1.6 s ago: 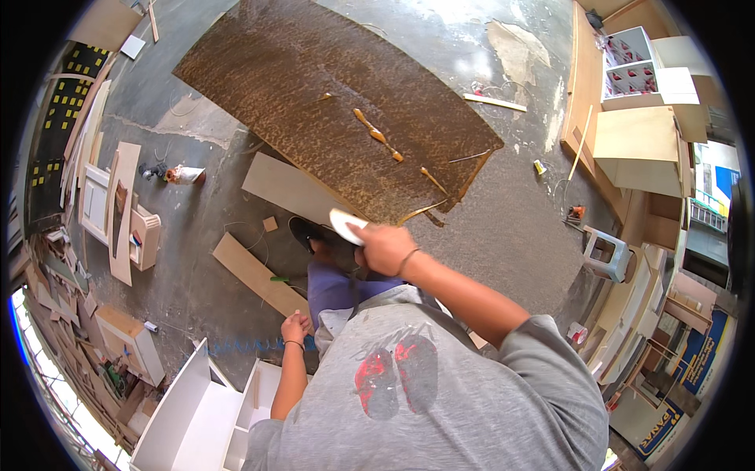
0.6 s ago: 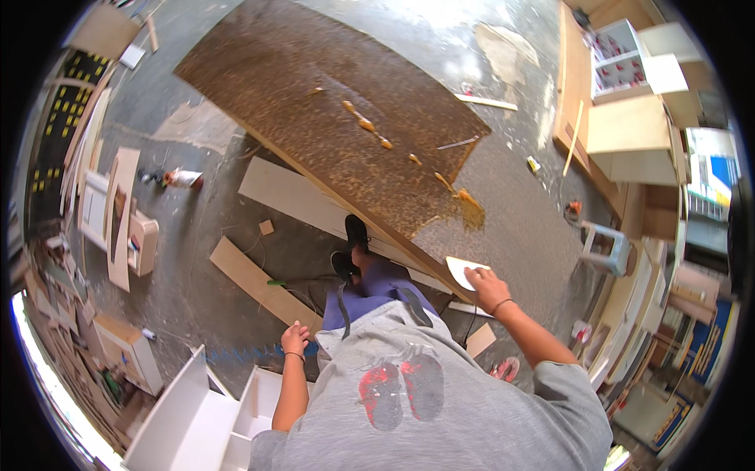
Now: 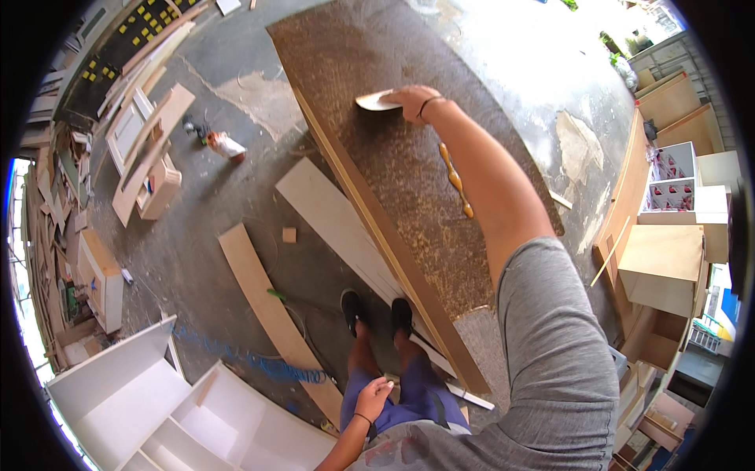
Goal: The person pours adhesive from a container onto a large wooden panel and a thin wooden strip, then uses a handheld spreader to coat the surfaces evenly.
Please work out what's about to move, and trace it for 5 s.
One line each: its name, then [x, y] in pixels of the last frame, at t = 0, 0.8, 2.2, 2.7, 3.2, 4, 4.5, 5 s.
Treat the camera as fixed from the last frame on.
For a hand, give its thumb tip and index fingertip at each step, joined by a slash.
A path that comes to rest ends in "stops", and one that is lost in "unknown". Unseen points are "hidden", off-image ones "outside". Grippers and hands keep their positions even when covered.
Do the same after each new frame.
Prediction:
white plastic glue spreader: [377, 101] [523, 308] [521, 340] [524, 320] [519, 311] [538, 298] [545, 272] [542, 326]
large brown laminate sheet: [419, 177] [441, 209] [439, 204] [441, 214] [439, 210] [447, 222] [448, 230] [449, 243]
left hand: [390, 383]/[386, 378] [465, 349]/[455, 355] [465, 347]/[454, 353] [465, 349]/[455, 356] [465, 349]/[455, 357] [462, 351]/[452, 358] [456, 352]/[445, 357] [456, 350]/[444, 355]
right hand: [412, 106]/[383, 97] [540, 327]/[527, 313] [534, 333]/[530, 317] [538, 324]/[538, 300] [532, 312]/[536, 298] [549, 295]/[563, 286] [553, 280]/[562, 271] [556, 323]/[564, 316]

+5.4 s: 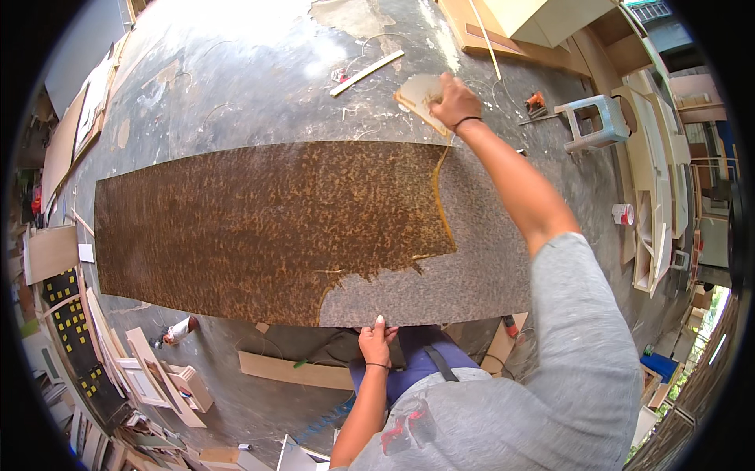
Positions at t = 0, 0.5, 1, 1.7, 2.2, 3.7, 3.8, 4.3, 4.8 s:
white plastic glue spreader: [421, 100] [440, 156] [476, 226] [501, 231] [504, 236] [482, 211] [495, 183] [509, 212] [531, 164]
large brown laminate sheet: [319, 233] [340, 231] [354, 229] [364, 225] [369, 220] [369, 231] [367, 232] [371, 232] [378, 229]
left hand: [379, 316]/[379, 325] [374, 318]/[374, 327] [372, 318]/[372, 329] [364, 312]/[365, 319] [347, 301]/[348, 306] [399, 307]/[392, 318] stops
right hand: [432, 107]/[439, 92] [459, 157]/[459, 137] [490, 219]/[493, 202] [505, 232]/[524, 220] [509, 238]/[526, 231] [492, 213]/[497, 199] [503, 184]/[511, 170] [520, 211]/[528, 191] [539, 167]/[547, 155]

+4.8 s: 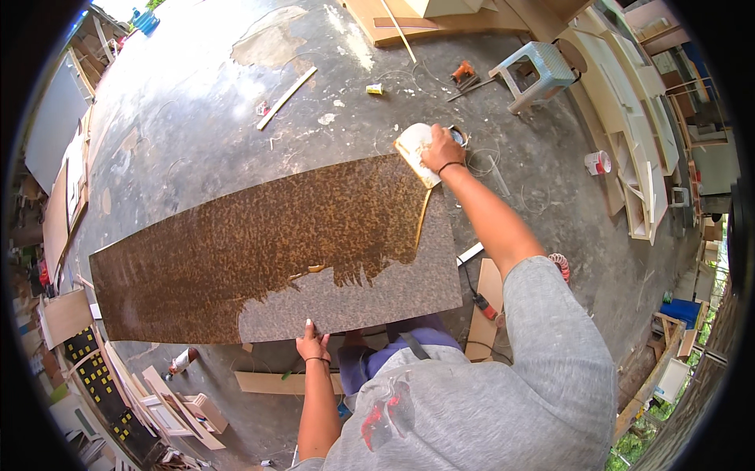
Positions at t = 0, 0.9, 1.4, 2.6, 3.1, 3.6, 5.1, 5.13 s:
white plastic glue spreader: [416, 151] [393, 259] [471, 161] [501, 252] [395, 256] [314, 261] [238, 331] [239, 316]
large brown laminate sheet: [283, 253] [279, 254] [280, 255] [287, 254] [254, 266] [242, 259] [236, 265] [235, 269]
left hand: [308, 320]/[309, 329] [312, 313]/[314, 322] [310, 314]/[311, 322] [309, 311]/[311, 318] [311, 311]/[316, 313] [312, 309]/[313, 314] [336, 303]/[337, 301] [336, 304]/[338, 302]
right hand: [427, 150]/[435, 134] [405, 255]/[411, 243] [471, 162]/[482, 153] [504, 251]/[515, 244] [414, 274]/[414, 250] [333, 255]/[323, 251] [256, 336]/[238, 330] [259, 325]/[241, 317]

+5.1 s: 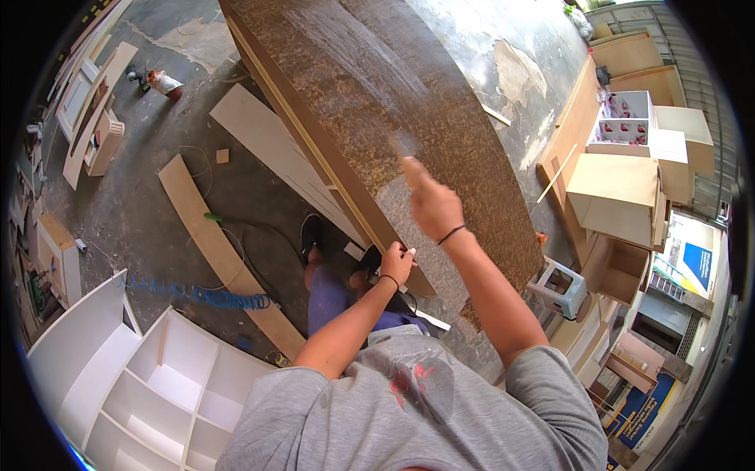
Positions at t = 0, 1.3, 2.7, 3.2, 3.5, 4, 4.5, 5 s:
white plastic glue spreader: [410, 170] [365, 242] [432, 288] [446, 309] [478, 295] [452, 201] [470, 303] [447, 348]
large brown laminate sheet: [395, 130] [404, 142] [423, 169] [432, 170] [431, 170] [426, 163] [439, 177] [445, 189]
left hand: [419, 254]/[415, 252] [437, 278]/[432, 273] [385, 270]/[387, 259] [396, 241]/[384, 229] [397, 241]/[385, 228] [413, 254]/[396, 240] [428, 277]/[399, 258] [427, 281]/[400, 261]
right hand: [416, 200]/[407, 171] [390, 261]/[379, 239] [430, 308]/[427, 286] [448, 326]/[443, 306] [471, 320]/[471, 301] [466, 223]/[455, 207] [475, 315]/[467, 303] [454, 364]/[451, 346]

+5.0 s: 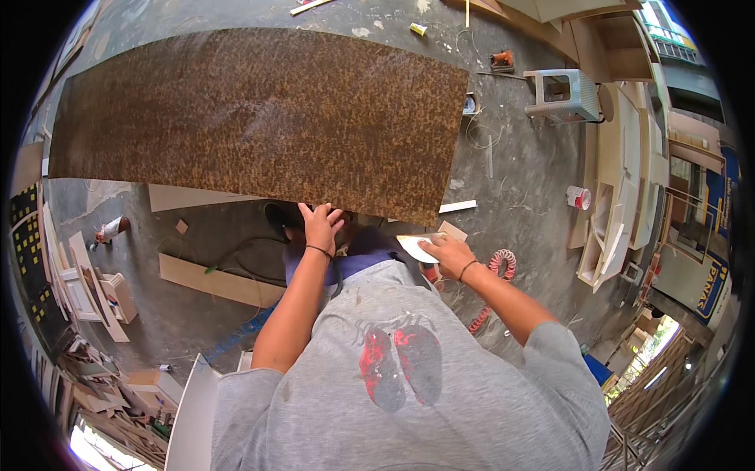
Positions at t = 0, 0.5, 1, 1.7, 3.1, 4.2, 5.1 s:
white plastic glue spreader: [418, 246] [387, 155] [411, 136] [278, 162] [322, 191] [349, 113] [126, 100]
large brown laminate sheet: [271, 118] [243, 116] [231, 113] [209, 108] [178, 109] [107, 80] hidden
left hand: [325, 205]/[300, 204] [279, 209]/[263, 206] [262, 198]/[263, 192] [178, 198]/[187, 192] [125, 166]/[147, 149] [35, 212]/[39, 174] unknown
right hand: [441, 258]/[421, 242] [405, 174]/[391, 148] [398, 163]/[405, 136] [300, 179]/[278, 170] [327, 211]/[329, 182] [362, 141]/[350, 105] [146, 110]/[132, 94]

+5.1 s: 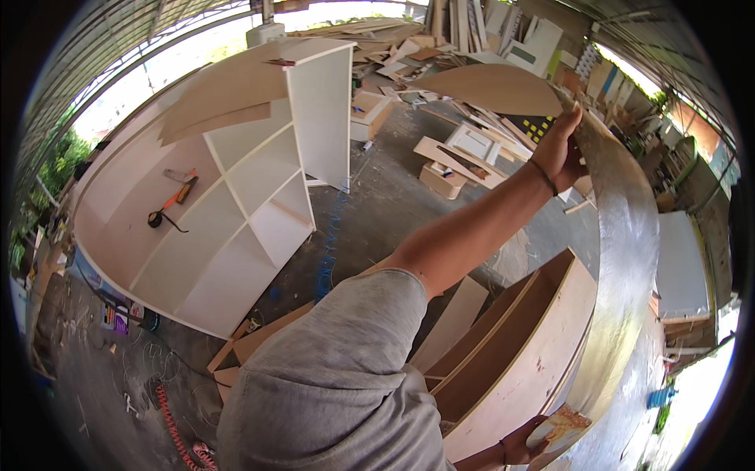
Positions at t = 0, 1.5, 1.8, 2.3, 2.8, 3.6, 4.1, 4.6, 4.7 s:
white plastic glue spreader: [559, 429] [349, 55] [307, 56] [294, 41] hidden hidden [265, 49] [198, 148] [191, 169]
large brown laminate sheet: [619, 206] [173, 54] [182, 76] [173, 96] [142, 127] [166, 121] [144, 144] [133, 144] [133, 144]
left hand: [572, 106]/[593, 114] [116, 89]/[120, 83] [107, 138]/[113, 126] [131, 132]/[132, 130] [138, 125]/[139, 147] [210, 102]/[193, 111] [270, 227]/[259, 232] [313, 353]/[312, 359] [311, 365]/[309, 369]
right hand: [547, 440]/[559, 426] [357, 59]/[349, 54] [319, 56]/[311, 53] [304, 40]/[297, 41] [305, 39]/[289, 46] [320, 33]/[309, 31] [281, 45]/[265, 48] [214, 136]/[204, 138] [202, 150]/[191, 161]

